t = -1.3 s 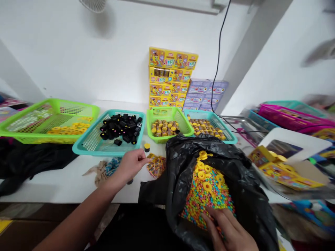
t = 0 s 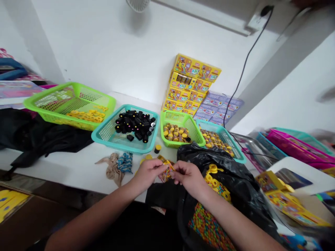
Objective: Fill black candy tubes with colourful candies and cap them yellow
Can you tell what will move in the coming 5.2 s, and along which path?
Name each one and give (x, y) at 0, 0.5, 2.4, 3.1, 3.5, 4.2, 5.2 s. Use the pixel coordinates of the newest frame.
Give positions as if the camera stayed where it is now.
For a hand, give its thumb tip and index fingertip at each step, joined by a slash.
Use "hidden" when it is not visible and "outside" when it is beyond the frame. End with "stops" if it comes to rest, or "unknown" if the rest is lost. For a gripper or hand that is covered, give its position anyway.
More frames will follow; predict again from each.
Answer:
black candy tube with yellow cap: (158, 149) hidden hidden (186, 181) (189, 180) (196, 178) (197, 182)
yellow printed label sleeve: (166, 167) (146, 157) (172, 184) (174, 186) (176, 183) (188, 192) (189, 198)
left hand: (169, 164)/(165, 173) (149, 159)/(144, 163) (175, 188)/(164, 185) (177, 189)/(171, 188) (181, 190)/(178, 187) (193, 187)/(191, 190) (198, 193)/(198, 193)
right hand: (170, 172)/(169, 172) (154, 152)/(154, 146) unknown

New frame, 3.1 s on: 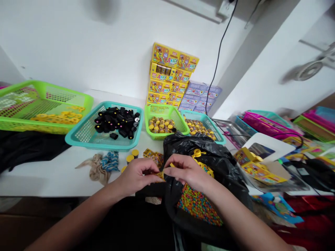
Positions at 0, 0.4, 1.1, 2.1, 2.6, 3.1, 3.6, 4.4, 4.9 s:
black candy tube with yellow cap: (170, 168) (173, 167) (180, 164) (181, 168) (183, 176) (196, 185) (198, 187) (205, 178) (204, 179)
yellow printed label sleeve: (160, 175) (160, 172) (173, 178) (173, 183) (177, 187) (185, 192) (192, 185) (203, 174) (202, 175)
left hand: (162, 177)/(157, 177) (166, 178)/(164, 176) (176, 172)/(176, 176) (181, 177)/(182, 177) (184, 176)/(186, 177) (191, 181)/(194, 187) (196, 176)/(194, 178) (198, 168)/(203, 170) (201, 171)/(206, 177)
right hand: (163, 170)/(166, 171) (165, 170)/(168, 170) (171, 162)/(178, 168) (173, 163)/(181, 171) (183, 177)/(176, 174) (193, 192)/(186, 175) (195, 192)/(195, 180) (204, 185)/(206, 173) (205, 186)/(202, 176)

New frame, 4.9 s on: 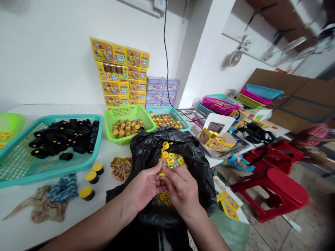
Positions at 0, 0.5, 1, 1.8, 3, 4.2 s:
black candy tube with yellow cap: (163, 171) (162, 173) (164, 173) (166, 171) (165, 172) (155, 161)
yellow printed label sleeve: (163, 167) (161, 169) (164, 169) (165, 168) (165, 169) (154, 158)
left hand: (163, 163)/(168, 168) (160, 159)/(167, 166) (163, 163)/(166, 168) (163, 165)/(168, 167) (164, 165)/(170, 169) (159, 150)/(158, 156)
right hand: (167, 176)/(162, 168) (166, 178)/(163, 169) (168, 178)/(165, 171) (169, 178)/(169, 170) (168, 178)/(164, 170) (173, 181)/(171, 173)

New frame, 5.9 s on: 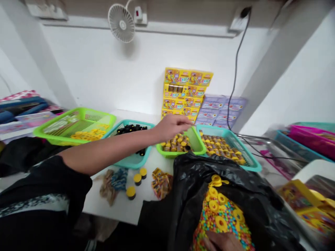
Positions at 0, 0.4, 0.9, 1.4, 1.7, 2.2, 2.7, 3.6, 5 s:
black candy tube with yellow cap: (131, 192) (131, 192) (131, 192) (131, 192) (131, 192) (131, 192) (132, 189) (135, 183) (148, 192)
yellow printed label sleeve: hidden hidden hidden hidden hidden hidden (159, 188) (115, 180) (141, 199)

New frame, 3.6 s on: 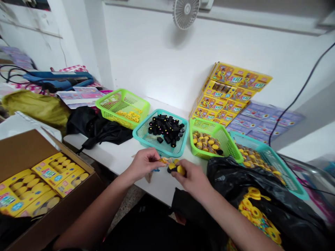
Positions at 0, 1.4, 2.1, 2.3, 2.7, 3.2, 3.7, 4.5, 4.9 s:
black candy tube with yellow cap: (177, 169) (196, 182) (200, 193) (205, 189) (209, 185) (207, 185) (205, 186) stops
yellow printed label sleeve: (166, 162) (192, 186) (193, 193) (201, 185) (207, 182) (206, 180) (206, 182) stops
left hand: (166, 163)/(157, 163) (195, 193)/(188, 185) (198, 182)/(203, 186) (199, 177)/(202, 180) (204, 174)/(208, 176) (203, 174)/(206, 175) (204, 176)/(206, 179) (204, 178)/(209, 185) (204, 178)/(203, 177)
right hand: (173, 172)/(174, 168) (190, 182)/(195, 186) (198, 198)/(200, 193) (204, 192)/(203, 181) (208, 191)/(210, 178) (209, 192)/(205, 182) (210, 194)/(205, 183) (211, 191)/(206, 186) (213, 190)/(205, 184)

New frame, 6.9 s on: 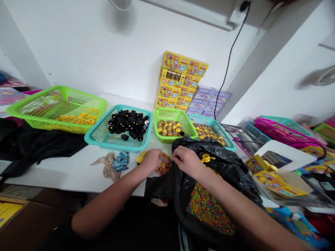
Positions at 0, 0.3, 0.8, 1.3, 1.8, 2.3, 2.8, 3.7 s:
black candy tube with yellow cap: (140, 160) (140, 160) (140, 162) (140, 164) (141, 166) (146, 167) (148, 165) (151, 169)
yellow printed label sleeve: (163, 160) (164, 159) (144, 162) (124, 163) (134, 169) (141, 175) (144, 176) (146, 177)
left hand: (160, 156)/(161, 159) (161, 154)/(161, 159) (140, 158)/(140, 163) (125, 163)/(119, 165) (137, 171)/(131, 170) (143, 173)/(144, 171) (146, 171)/(147, 169) (148, 168)/(154, 167)
right hand: (173, 158)/(173, 161) (168, 156)/(167, 153) (147, 159)/(148, 160) (140, 167)/(138, 161) (139, 164)/(145, 158) (143, 164)/(149, 160) (144, 167)/(148, 163) (148, 176)/(145, 168)

